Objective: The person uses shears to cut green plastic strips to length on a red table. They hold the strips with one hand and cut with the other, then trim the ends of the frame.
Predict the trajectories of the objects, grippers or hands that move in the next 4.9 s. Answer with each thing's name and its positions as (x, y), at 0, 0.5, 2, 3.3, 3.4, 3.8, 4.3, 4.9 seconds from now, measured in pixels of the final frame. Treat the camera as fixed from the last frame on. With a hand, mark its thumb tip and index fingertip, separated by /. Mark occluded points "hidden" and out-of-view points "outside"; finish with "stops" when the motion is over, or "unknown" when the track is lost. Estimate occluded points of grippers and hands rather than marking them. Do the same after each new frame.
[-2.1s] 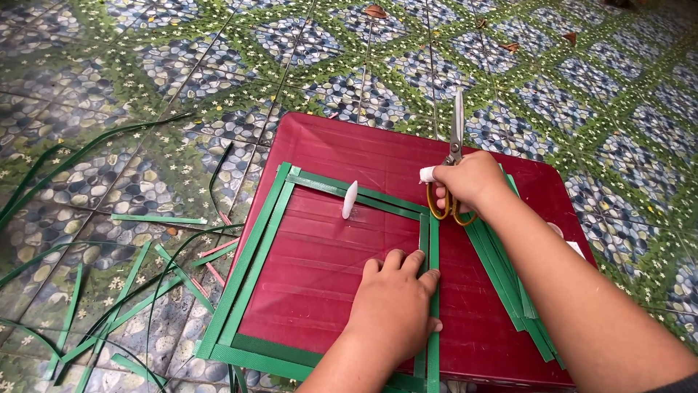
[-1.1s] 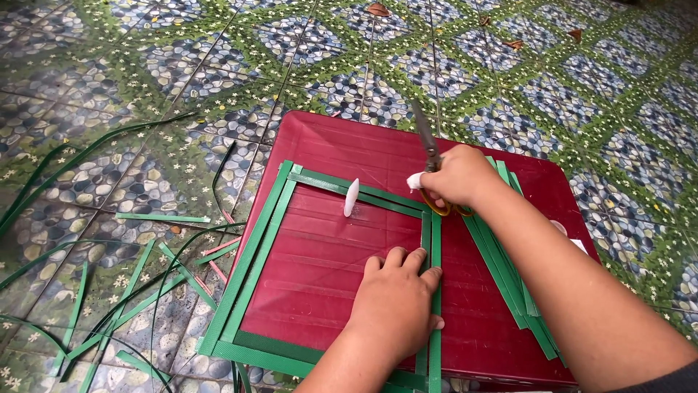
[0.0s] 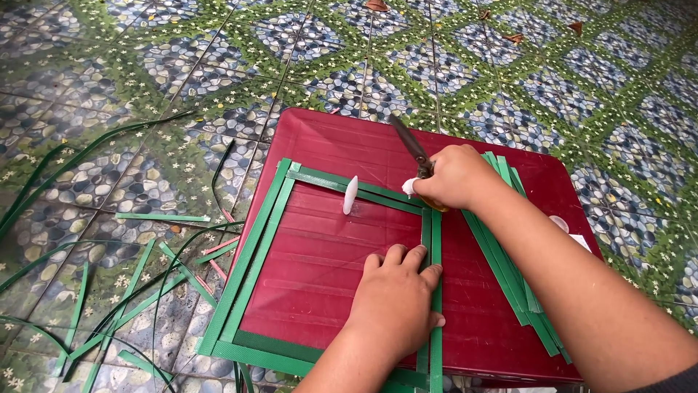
metal shears with yellow handles: (425, 167) (444, 179) (443, 152) (427, 172) (432, 169) (448, 174) (450, 167) (431, 171)
right hand: (409, 188)/(443, 194) (416, 195)/(438, 202) (421, 175)/(433, 189) (412, 193)/(440, 197) (419, 191)/(442, 199) (420, 197)/(441, 202) (421, 190)/(435, 194) (411, 193)/(439, 203)

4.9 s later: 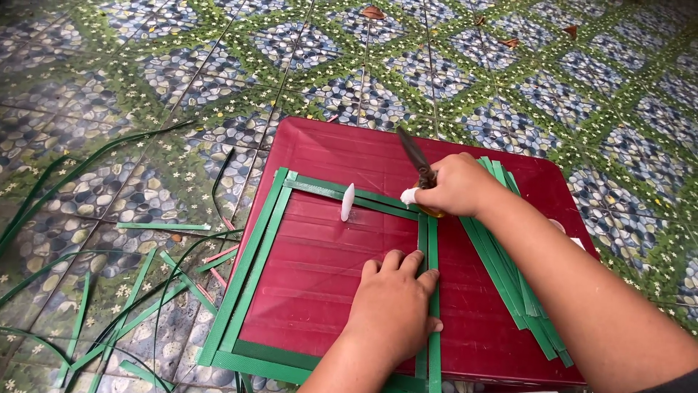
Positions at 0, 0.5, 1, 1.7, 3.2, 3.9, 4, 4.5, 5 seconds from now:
metal shears with yellow handles: (426, 176) (425, 175) (426, 162) (423, 174) (411, 178) (422, 176) (416, 173) (435, 177) (423, 172)

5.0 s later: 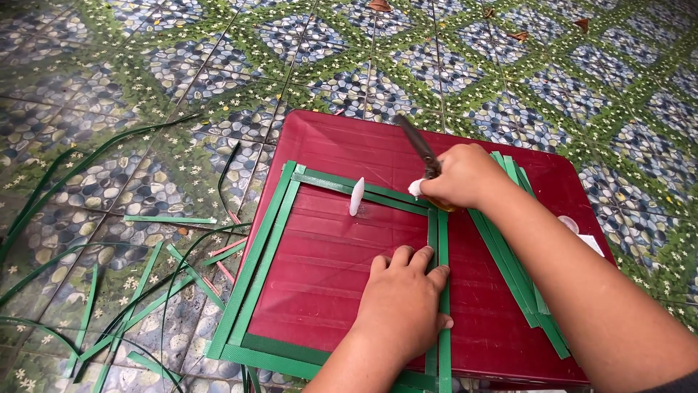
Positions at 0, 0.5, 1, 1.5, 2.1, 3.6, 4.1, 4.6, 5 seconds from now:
metal shears with yellow handles: (433, 167) (427, 181) (445, 166) (423, 184) (419, 176) (434, 164) (442, 168) (423, 166) (454, 162)
right hand: (419, 189)/(450, 192) (413, 201)/(443, 200) (421, 189)/(446, 201) (412, 202)/(440, 202) (413, 196)/(437, 197) (416, 188)/(448, 192) (424, 190)/(447, 199) (419, 187)/(444, 189) (425, 183)/(447, 195)

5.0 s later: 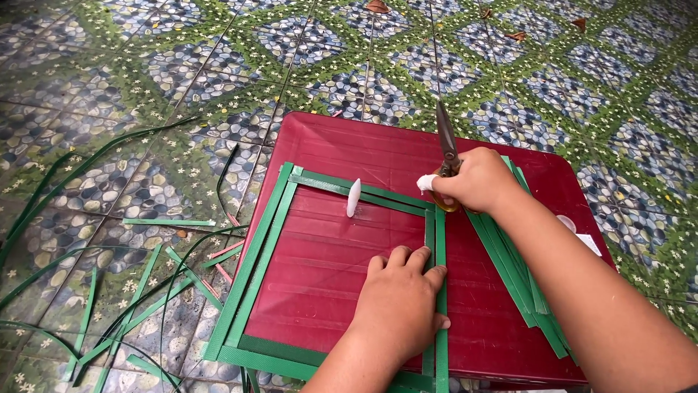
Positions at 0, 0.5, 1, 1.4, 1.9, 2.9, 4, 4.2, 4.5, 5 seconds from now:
metal shears with yellow handles: (450, 163) (428, 165) (438, 176) (428, 169) (438, 181) (432, 177) (427, 162) (428, 162) (434, 161) (412, 173)
right hand: (422, 184)/(444, 195) (415, 188)/(443, 195) (419, 195)/(444, 200) (415, 191)/(447, 197) (416, 201)/(453, 203) (415, 199)/(452, 200) (420, 189)/(435, 195) (421, 187)/(436, 194) (421, 187)/(438, 197) (420, 191)/(429, 198)

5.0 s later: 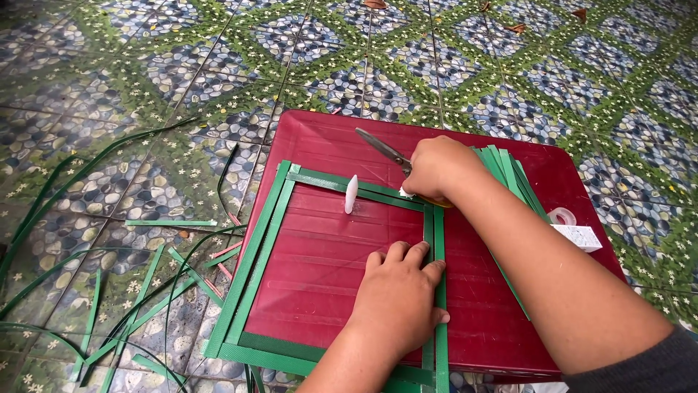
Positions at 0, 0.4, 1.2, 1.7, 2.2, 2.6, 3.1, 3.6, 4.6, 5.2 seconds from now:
metal shears with yellow handles: (408, 167) (428, 162) (433, 161) (434, 161) (437, 161) (438, 161) (425, 160) (410, 169) (410, 166) (430, 168)
right hand: (416, 185)/(426, 192) (415, 188)/(442, 196) (419, 187)/(444, 195) (420, 187)/(445, 194) (425, 188)/(449, 199) (420, 186)/(448, 195) (409, 186)/(439, 193) (408, 188)/(428, 188) (410, 185)/(428, 188) (414, 190)/(445, 195)

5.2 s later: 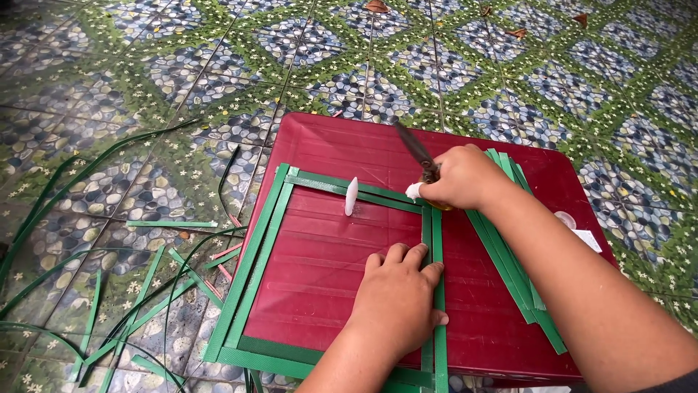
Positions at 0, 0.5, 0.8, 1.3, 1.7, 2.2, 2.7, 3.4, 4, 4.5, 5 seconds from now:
metal shears with yellow handles: (430, 170) (418, 168) (422, 173) (414, 171) (418, 172) (416, 176) (418, 165) (425, 164) (427, 164) (460, 139) (424, 170)
right hand: (413, 192)/(444, 197) (408, 189)/(436, 191) (408, 193)/(443, 192) (408, 193)/(433, 194) (408, 192)/(439, 191) (407, 196)/(434, 195) (413, 186)/(436, 196) (412, 189)/(445, 189) (416, 186)/(444, 191) (439, 167)/(453, 179) (415, 189)/(431, 197)

